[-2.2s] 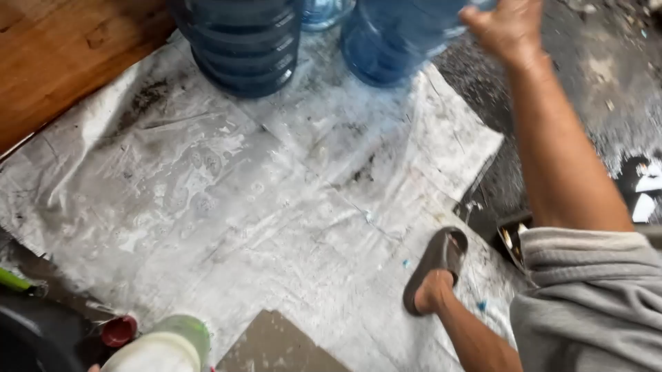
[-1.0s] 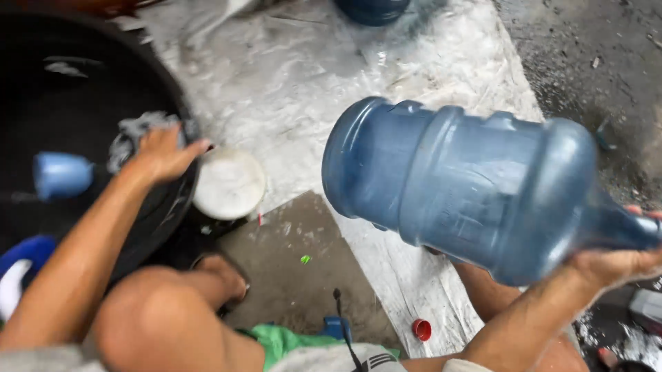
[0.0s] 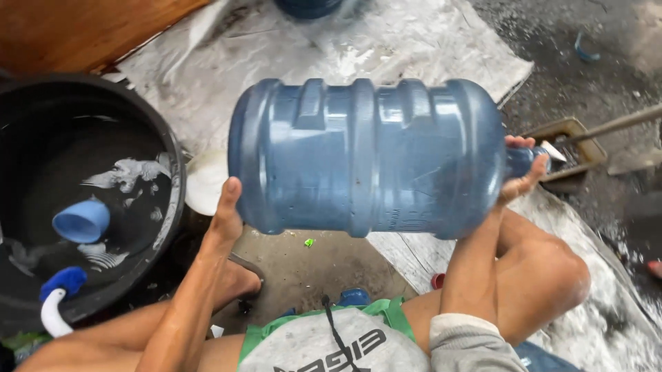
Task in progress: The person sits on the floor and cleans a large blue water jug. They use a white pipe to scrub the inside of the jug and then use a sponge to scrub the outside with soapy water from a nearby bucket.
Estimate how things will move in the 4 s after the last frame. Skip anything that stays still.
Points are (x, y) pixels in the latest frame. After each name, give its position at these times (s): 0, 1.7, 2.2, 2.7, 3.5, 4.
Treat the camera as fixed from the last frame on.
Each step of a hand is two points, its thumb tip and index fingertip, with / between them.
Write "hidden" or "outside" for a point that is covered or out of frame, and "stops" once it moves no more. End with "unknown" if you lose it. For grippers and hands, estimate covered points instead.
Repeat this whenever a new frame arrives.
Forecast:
large blue water jug: (372, 157) hidden (414, 124) (413, 117) (417, 114) (399, 95)
white pipe brush with blue head: (54, 315) outside (14, 333) outside (108, 277) (117, 230)
left hand: (241, 175)/(267, 158) outside (59, 368)/(43, 371) (27, 215)/outside (192, 216)/(190, 196) (118, 248)/(117, 219)

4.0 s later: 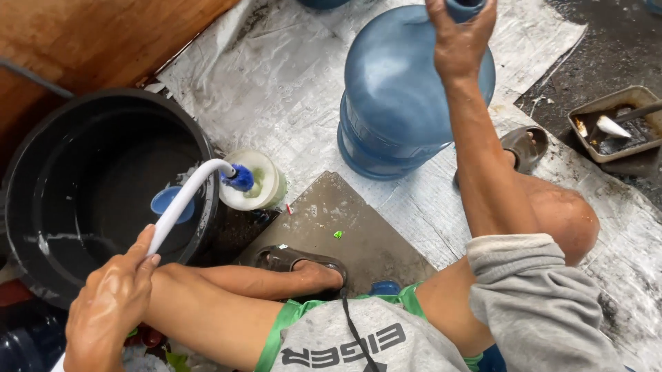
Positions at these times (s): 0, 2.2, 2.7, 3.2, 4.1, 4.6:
large blue water jug: (414, 88) hidden (394, 75) (389, 99) (396, 94) (394, 101)
white pipe brush with blue head: (160, 232) (138, 132) (249, 164) (340, 233) (348, 222) (343, 232)
left hand: (150, 254)/(150, 227) (278, 69)/(310, 19) (248, 187)/(245, 183) (337, 238)/(345, 250) (348, 233)/(345, 252) (352, 254)/(341, 252)

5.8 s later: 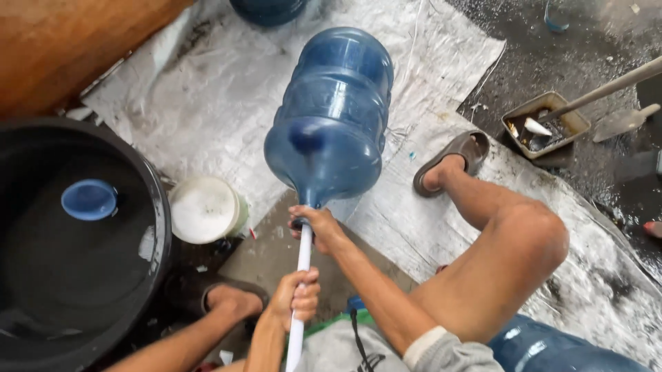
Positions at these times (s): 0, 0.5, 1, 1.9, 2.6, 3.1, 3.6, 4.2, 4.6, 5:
large blue water jug: (331, 116) (332, 102) (330, 111) (319, 110) (331, 102) (333, 104) (336, 113) (331, 103) (336, 101) (341, 113)
white pipe brush with blue head: (305, 253) (302, 246) (304, 244) (300, 239) (302, 234) (301, 242) (300, 248) (294, 260) (301, 248) (302, 236)
left hand: (318, 269)/(305, 275) (314, 269)/(309, 278) (309, 263)/(306, 267) (307, 258)/(305, 258) (313, 266)/(303, 265) (312, 273)/(300, 270) (313, 268)/(302, 266) (296, 290)/(291, 289) (293, 266)/(295, 297) (315, 250)/(307, 253)
right hand: (295, 207)/(293, 206) (291, 211)/(294, 216) (292, 209)/(297, 209) (292, 215)/(293, 212) (292, 201)/(293, 204) (287, 199)/(290, 203) (292, 199)/(292, 201) (285, 197)/(291, 200) (292, 191)/(292, 194) (288, 201)/(290, 202)

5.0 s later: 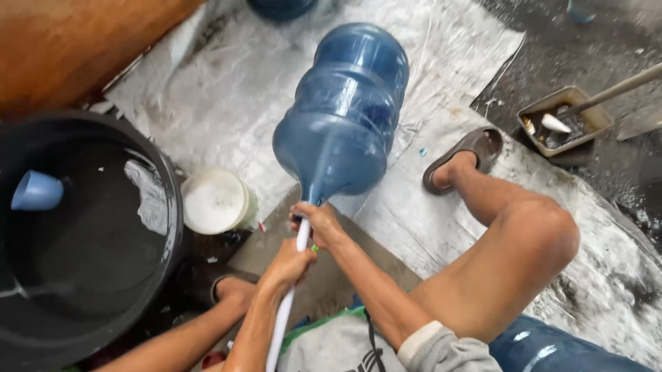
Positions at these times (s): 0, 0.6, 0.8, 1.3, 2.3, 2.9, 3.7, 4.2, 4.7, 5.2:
large blue water jug: (342, 114) (350, 102) (351, 111) (349, 110) (309, 184) (359, 155) (344, 175) (338, 169) (324, 148) (326, 159)
white pipe brush with blue head: (303, 236) (307, 239) (315, 240) (312, 240) hidden (433, 84) (436, 143) (441, 155) stops
left hand: (316, 249)/(308, 252) (309, 262)/(304, 274) (322, 252)/(309, 265) (319, 257)/(311, 261) unknown
right hand: (290, 201)/(292, 201) (302, 197)/(304, 198) (308, 203)/(309, 204) (304, 206)/(307, 207) (287, 120)/(304, 78) (436, 47)/(441, 65) (417, 127)/(411, 143) (421, 146)/(419, 156) (337, 130)/(339, 116) (342, 153)/(342, 136)

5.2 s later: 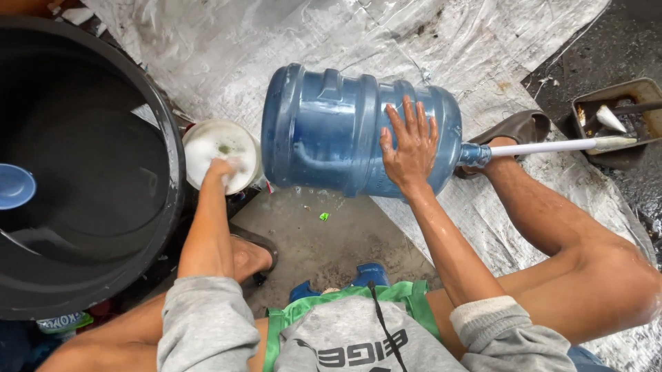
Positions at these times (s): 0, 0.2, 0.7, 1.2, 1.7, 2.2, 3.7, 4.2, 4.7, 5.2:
large blue water jug: (364, 132) (364, 134) (360, 135) (364, 135) (365, 136) (368, 137) (374, 130) (374, 136) (372, 139) (378, 131)
soapy grey scrubbing sponge: hidden hidden hidden hidden (219, 150) (222, 143) (372, 127) (359, 155) (371, 120) (370, 106)
left hand: (242, 169)/(232, 160) (243, 169)/(241, 163) (241, 166)/(236, 165) (251, 155)/(236, 161) (223, 140)/(224, 138) (237, 123)/(217, 133) (381, 128)/(382, 108) (371, 148)/(358, 125) (381, 104)/(371, 102) (376, 106)/(365, 103)
right hand: (385, 128)/(387, 106) (383, 136)/(385, 112) (381, 137)/(383, 113) (384, 134)/(387, 111) (384, 134)/(387, 111) (386, 128)/(385, 108) (385, 103)/(379, 88) (390, 99)/(384, 86) (387, 109)/(384, 94) (388, 106)/(384, 89)

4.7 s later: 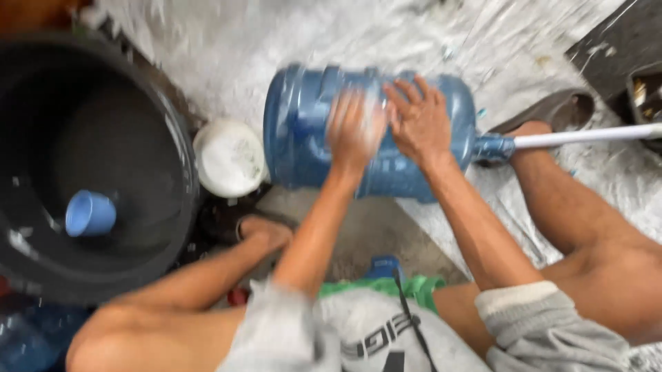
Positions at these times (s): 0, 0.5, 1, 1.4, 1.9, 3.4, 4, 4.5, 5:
large blue water jug: (374, 134) (380, 125) (370, 131) (372, 122) (371, 117) (374, 107) (368, 120) (369, 96) (371, 108)
soapy grey scrubbing sponge: (368, 119) (368, 102) (351, 140) (351, 138) (372, 148) (354, 151) (351, 85) (377, 122) (376, 67)
left hand: (379, 101)/(368, 99) (375, 101)/(363, 99) (367, 121)/(355, 122) (360, 115)/(346, 123) (379, 126)/(369, 136) (360, 134)/(352, 146) (361, 75)/(352, 83) (389, 121)/(366, 115) (389, 77)/(366, 56)
right hand: (390, 101)/(387, 84) (391, 99)/(386, 79) (387, 94)/(384, 78) (390, 93)/(385, 76) (390, 85)/(386, 67) (392, 81)/(389, 65) (391, 77)/(387, 65) (395, 57)/(390, 50) (392, 65)/(387, 59)

